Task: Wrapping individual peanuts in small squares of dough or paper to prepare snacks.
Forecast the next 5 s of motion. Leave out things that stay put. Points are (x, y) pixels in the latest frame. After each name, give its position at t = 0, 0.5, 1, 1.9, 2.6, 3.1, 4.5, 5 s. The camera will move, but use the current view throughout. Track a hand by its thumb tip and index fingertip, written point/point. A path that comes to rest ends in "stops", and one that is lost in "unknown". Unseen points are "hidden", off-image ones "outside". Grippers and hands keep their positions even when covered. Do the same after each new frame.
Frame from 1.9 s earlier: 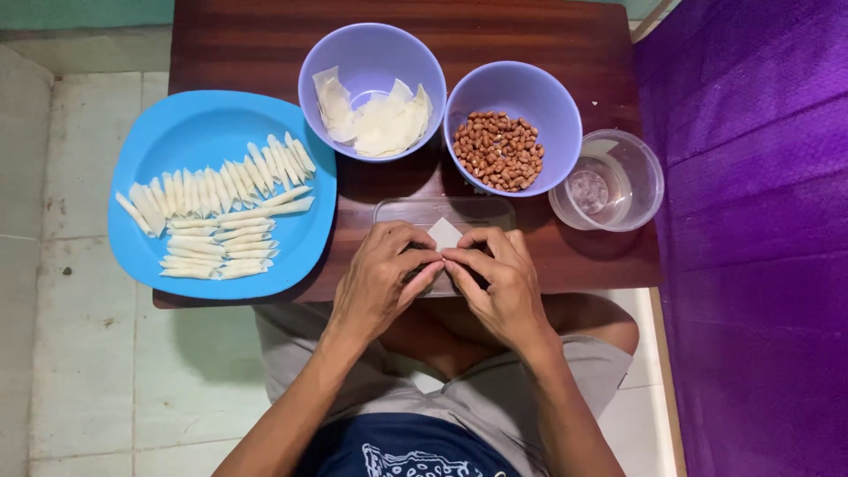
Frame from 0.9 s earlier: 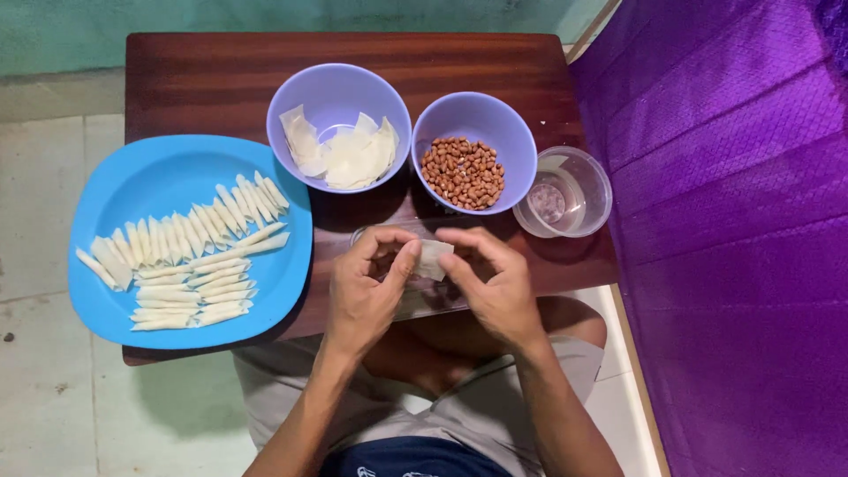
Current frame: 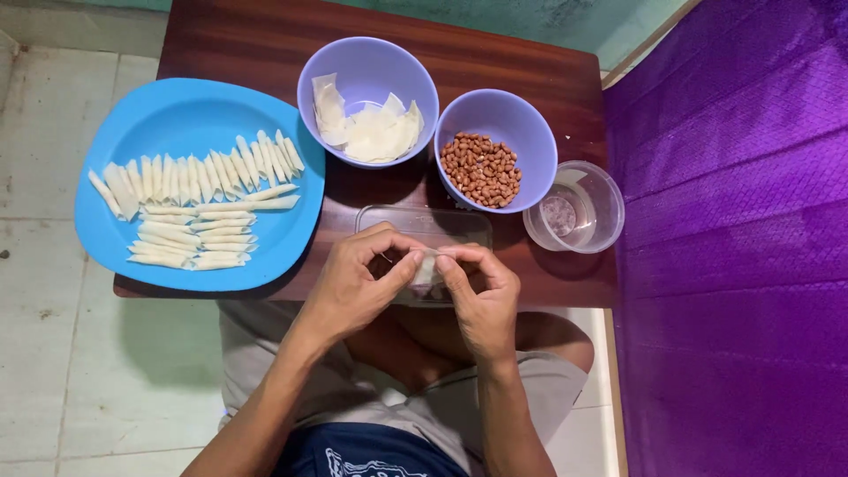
small white dough wrapper: (425, 268) (419, 269) (399, 262) (428, 261) (436, 264) (428, 257) (437, 246) (433, 262)
left hand: (422, 255)/(429, 251) (424, 261)/(421, 261) (413, 255)/(410, 254) (415, 247)/(414, 248) (427, 255)/(426, 256) (416, 247)/(418, 246) (421, 250)/(423, 226) (425, 255)/(429, 222)
right hand: (441, 257)/(442, 251) (429, 266)/(432, 260) (413, 265)/(416, 256) (443, 261)/(434, 265) (453, 255)/(444, 249) (441, 258)/(439, 258) (469, 264)/(451, 256) (445, 258)/(447, 246)

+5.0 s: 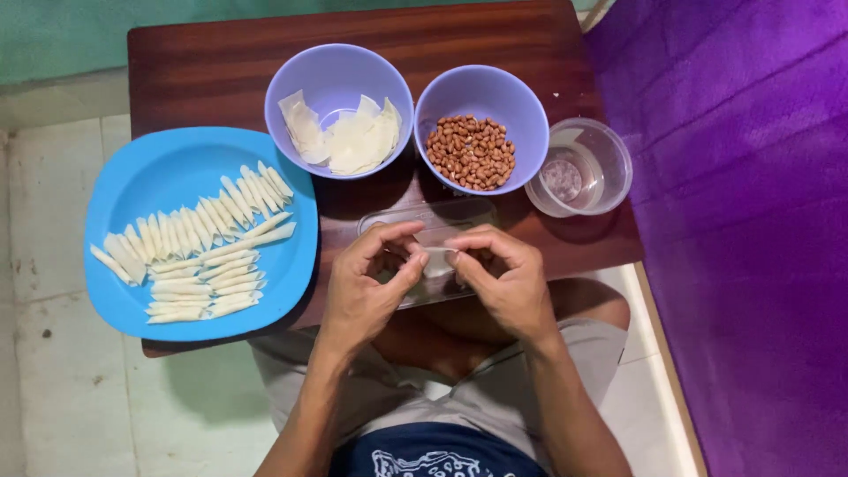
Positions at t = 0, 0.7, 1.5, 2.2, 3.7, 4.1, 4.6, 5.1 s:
small white dough wrapper: (436, 262) (428, 260) (441, 254) (441, 254) (441, 248) stops
left hand: (426, 257)/(423, 223) (419, 261)/(420, 243) (449, 193)/(447, 164) (444, 186)/(446, 170) (440, 271)/(437, 266) stops
right hand: (448, 256)/(447, 243) (441, 257)/(438, 239) (482, 162)/(470, 156) (477, 149)/(473, 147) (453, 274)/(445, 267) (447, 268)/(439, 261) (450, 269)/(442, 261) (453, 266)/(450, 261)

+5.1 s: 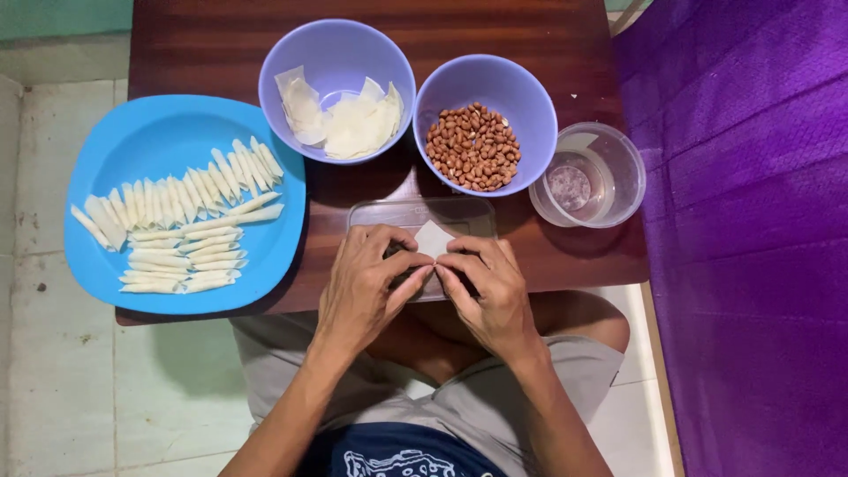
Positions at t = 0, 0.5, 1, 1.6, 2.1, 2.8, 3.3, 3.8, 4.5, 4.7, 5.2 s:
small white dough wrapper: (432, 241) (430, 239) (427, 241) (434, 239) (429, 240) (430, 239) (430, 240) (420, 258) (433, 237) stops

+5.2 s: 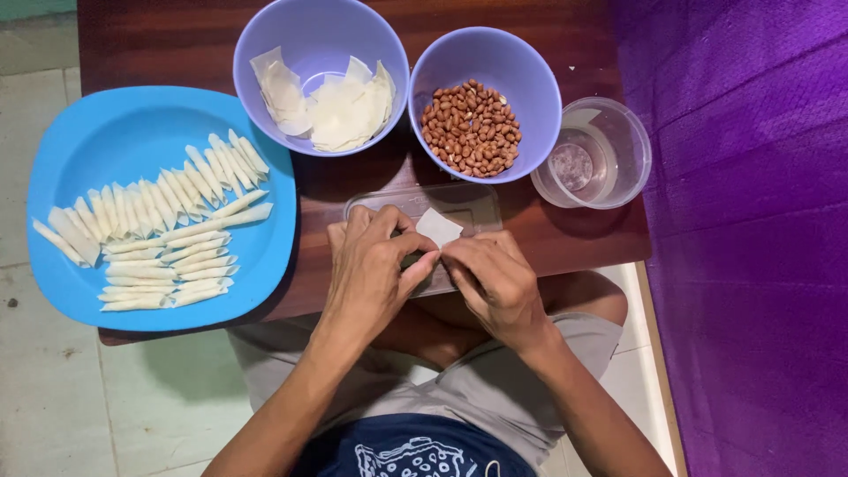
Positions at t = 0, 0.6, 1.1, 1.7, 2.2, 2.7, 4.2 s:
small white dough wrapper: (439, 231) (432, 227) (434, 225) (435, 224) (433, 223) (432, 221) (452, 247)
left hand: (438, 259)/(431, 259) (434, 260)/(430, 253) (434, 254)/(432, 254) (435, 256)/(432, 251) (434, 251)/(431, 248) (434, 249)/(428, 245) (454, 250)/(443, 244)
right hand: (452, 260)/(441, 250) (446, 249)/(443, 246) (443, 246)/(444, 242) (448, 249)/(441, 244) (446, 244)/(441, 241) (444, 243)/(437, 234) (472, 258)/(452, 235)

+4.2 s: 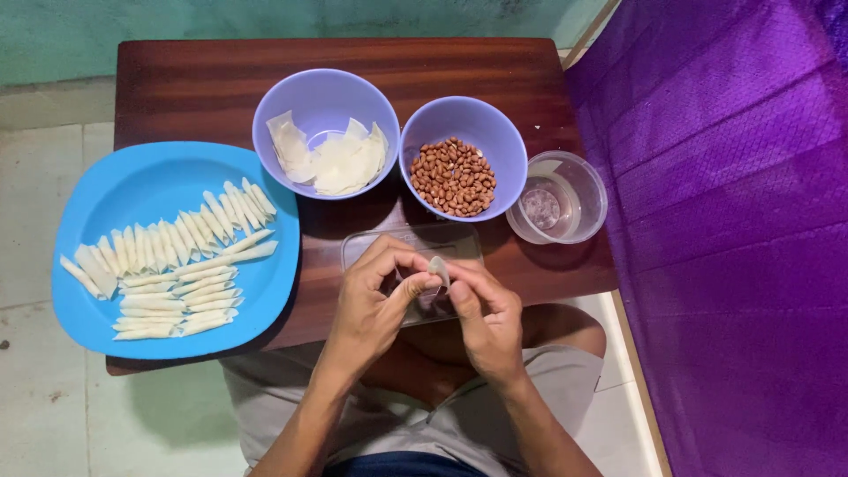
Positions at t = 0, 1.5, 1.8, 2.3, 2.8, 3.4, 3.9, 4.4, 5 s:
small white dough wrapper: (439, 273) (443, 262) (457, 260) (505, 248) (509, 254) (519, 281) (520, 289) (520, 292) (517, 297)
left hand: (440, 274)/(431, 270) (448, 271)/(448, 260) (461, 270)/(466, 278) (510, 248)/(510, 262) (516, 254)/(514, 271) (523, 278)/(523, 291) (521, 287)/(520, 305) (518, 292)/(520, 305) (516, 300)/(514, 311)
right hand: (456, 282)/(439, 264) (452, 280)/(441, 257) (473, 280)/(468, 250) (576, 220)/(552, 224) (541, 263)/(541, 251) (539, 281)/(533, 281) (537, 293)/(528, 288) (534, 296)/(531, 297) (533, 293)/(542, 290)

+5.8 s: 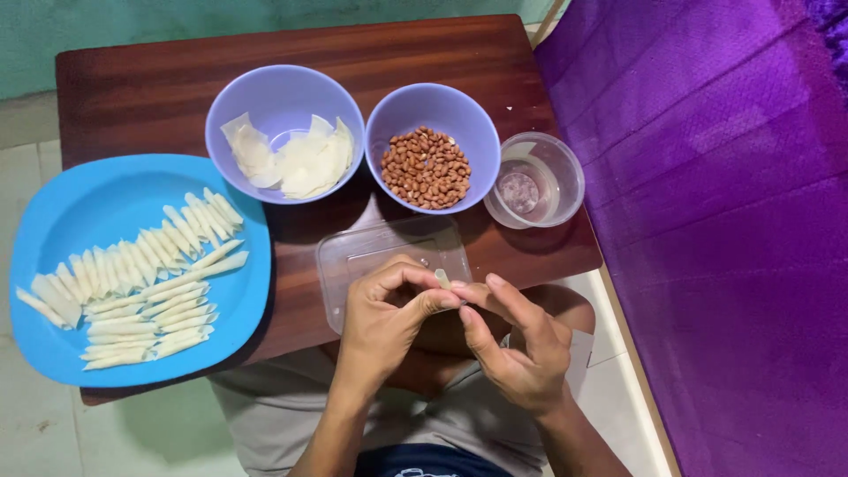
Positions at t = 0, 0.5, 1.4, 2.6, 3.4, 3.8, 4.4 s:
small white dough wrapper: (444, 282) (334, 334) (166, 283) hidden hidden hidden hidden
left hand: (455, 291)/(445, 293) (361, 350)/(327, 345) (170, 299)/(170, 286) (381, 283)/(376, 253) (394, 281)/(372, 244) stops
right hand: (463, 313)/(493, 281) (363, 345)/(370, 282) (203, 271)/(151, 254) (403, 276)/(391, 260) (403, 277)/(397, 270) (406, 280)/(397, 277) (409, 272)/(398, 266)

